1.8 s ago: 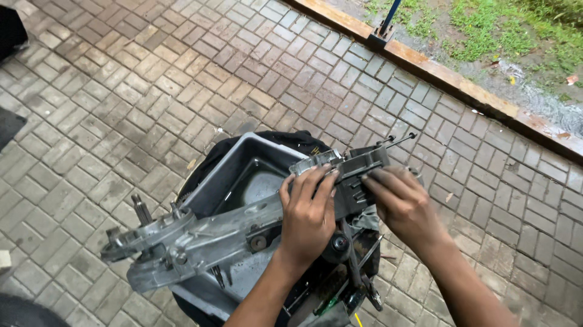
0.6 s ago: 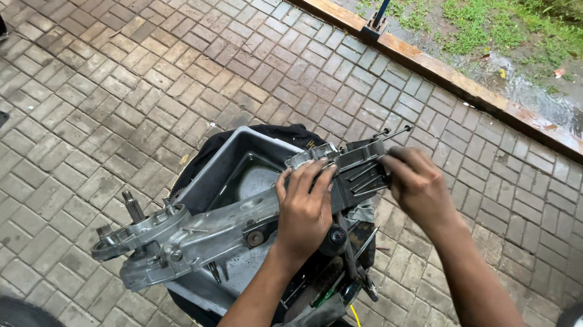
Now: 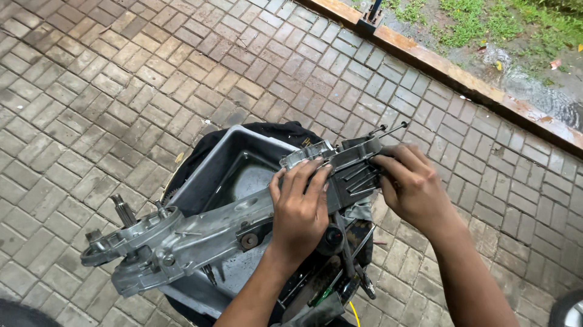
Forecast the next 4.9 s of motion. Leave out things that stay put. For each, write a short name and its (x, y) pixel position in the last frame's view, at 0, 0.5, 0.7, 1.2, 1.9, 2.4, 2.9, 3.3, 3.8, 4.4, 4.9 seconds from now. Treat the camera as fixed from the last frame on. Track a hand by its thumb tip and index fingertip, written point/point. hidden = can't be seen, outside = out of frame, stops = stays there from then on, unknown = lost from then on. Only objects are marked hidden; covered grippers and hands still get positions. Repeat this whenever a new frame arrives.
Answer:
small dark piece of sandpaper: (375, 164) (397, 184) (389, 176) (373, 185) (375, 181) (375, 185) (367, 187) (357, 192) (370, 183) (344, 202) (372, 198)
right hand: (382, 171)/(372, 163) (401, 196)/(406, 198) (395, 181)/(390, 180) (380, 190)/(372, 190) (373, 185)/(373, 185) (375, 188)/(382, 184) (360, 193)/(374, 188) (349, 197)/(361, 191) (367, 188)/(371, 184) (340, 211)/(344, 203) (378, 204)/(371, 202)

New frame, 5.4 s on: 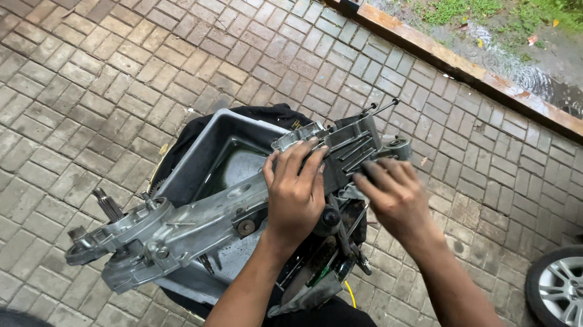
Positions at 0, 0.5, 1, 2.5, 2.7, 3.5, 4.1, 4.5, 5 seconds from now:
small dark piece of sandpaper: (361, 170) (361, 167) (365, 163) (365, 152) (350, 162) (368, 150) (348, 164) (406, 153) (379, 157)
right hand: (366, 177)/(357, 177) (378, 171)/(367, 168) (382, 170)/(368, 166) (384, 151)/(362, 149) (371, 161)/(351, 159) (389, 153)/(368, 150) (369, 168)/(348, 166) (412, 156)/(407, 145) (380, 160)/(380, 159)

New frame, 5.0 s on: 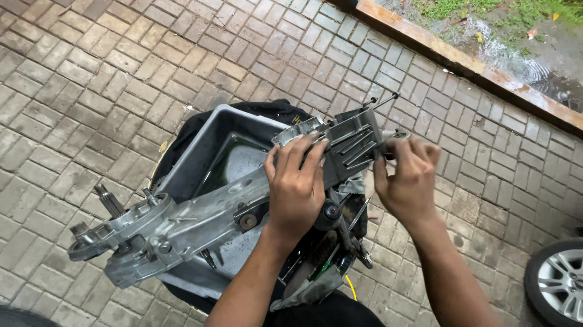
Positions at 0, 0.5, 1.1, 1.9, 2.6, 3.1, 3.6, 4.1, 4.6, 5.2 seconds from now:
grey metal engine crankcase: (240, 205) (239, 207) (240, 209) (242, 215) (242, 214) (244, 216) (245, 215) (244, 215) (247, 224) (250, 226)
small dark piece of sandpaper: (380, 150) (373, 155) (394, 188) hidden hidden hidden hidden hidden hidden hidden
dark plastic squirt bottle with red nozzle: (329, 215) (329, 215) (329, 215) (356, 270) (338, 276) (337, 271) (339, 272) (332, 271) (334, 261) (325, 216)
left hand: (320, 158)/(326, 142) (319, 159)/(325, 143) (321, 161)/(324, 143) (318, 168)/(326, 147) (318, 168)/(327, 145) (319, 168)/(327, 147) (320, 168)/(327, 146) stops
right hand: (381, 153)/(382, 152) (369, 156)/(376, 159) (398, 187)/(410, 195) (351, 259)/(342, 244) (342, 259)/(328, 250) (352, 255)/(335, 245) (358, 255)/(323, 262) (350, 258)/(318, 271) (316, 278)/(343, 242) (310, 229)/(335, 200)

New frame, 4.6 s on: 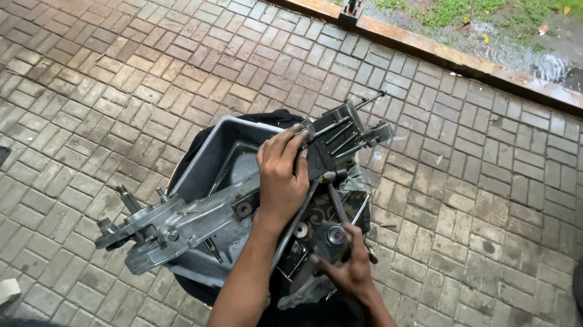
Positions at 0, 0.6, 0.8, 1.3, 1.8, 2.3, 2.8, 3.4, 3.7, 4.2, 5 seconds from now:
dark plastic squirt bottle with red nozzle: (331, 246) (323, 207) (316, 210) stops
air blow gun with yellow hose: (371, 254) (371, 254) (371, 254) (377, 251) (356, 218) (330, 197) (324, 202) (329, 195) (331, 189) (337, 183) (360, 165)
left hand: (302, 152)/(307, 133) (303, 148)/(307, 131) (302, 149)/(307, 131) (301, 150)/(305, 131) (300, 157)/(305, 134) (303, 154)/(303, 137) (302, 154)/(304, 137) (291, 150)/(301, 134) stops
right hand: (311, 260)/(337, 226) (306, 217)/(328, 189) (338, 235)/(363, 208) (373, 249)/(372, 247) (347, 217)/(354, 202) (319, 198)/(328, 185) (311, 202)/(319, 189) (313, 193)/(322, 182) (317, 186)/(327, 175) (314, 187)/(319, 176) (340, 166)/(346, 156)

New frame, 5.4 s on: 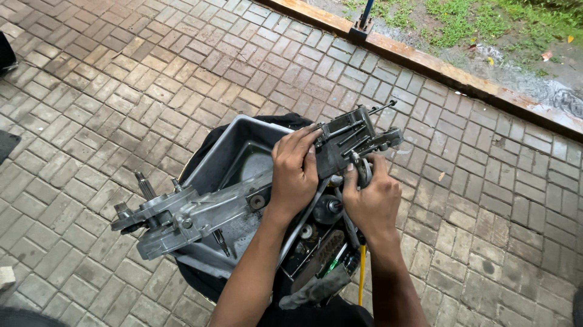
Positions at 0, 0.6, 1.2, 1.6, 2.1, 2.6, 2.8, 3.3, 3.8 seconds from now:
air blow gun with yellow hose: (362, 169) (376, 166) (374, 158) (372, 158) (369, 154) (386, 162) (359, 179) (365, 170) (384, 165)
right hand: (348, 169)/(358, 161) (362, 164)/(370, 156) (357, 156)/(366, 151) (356, 158)/(363, 152) (355, 153)/(364, 148) (374, 158)/(376, 153) (345, 176)/(353, 169) (354, 167)/(360, 163) (370, 161)/(376, 155)

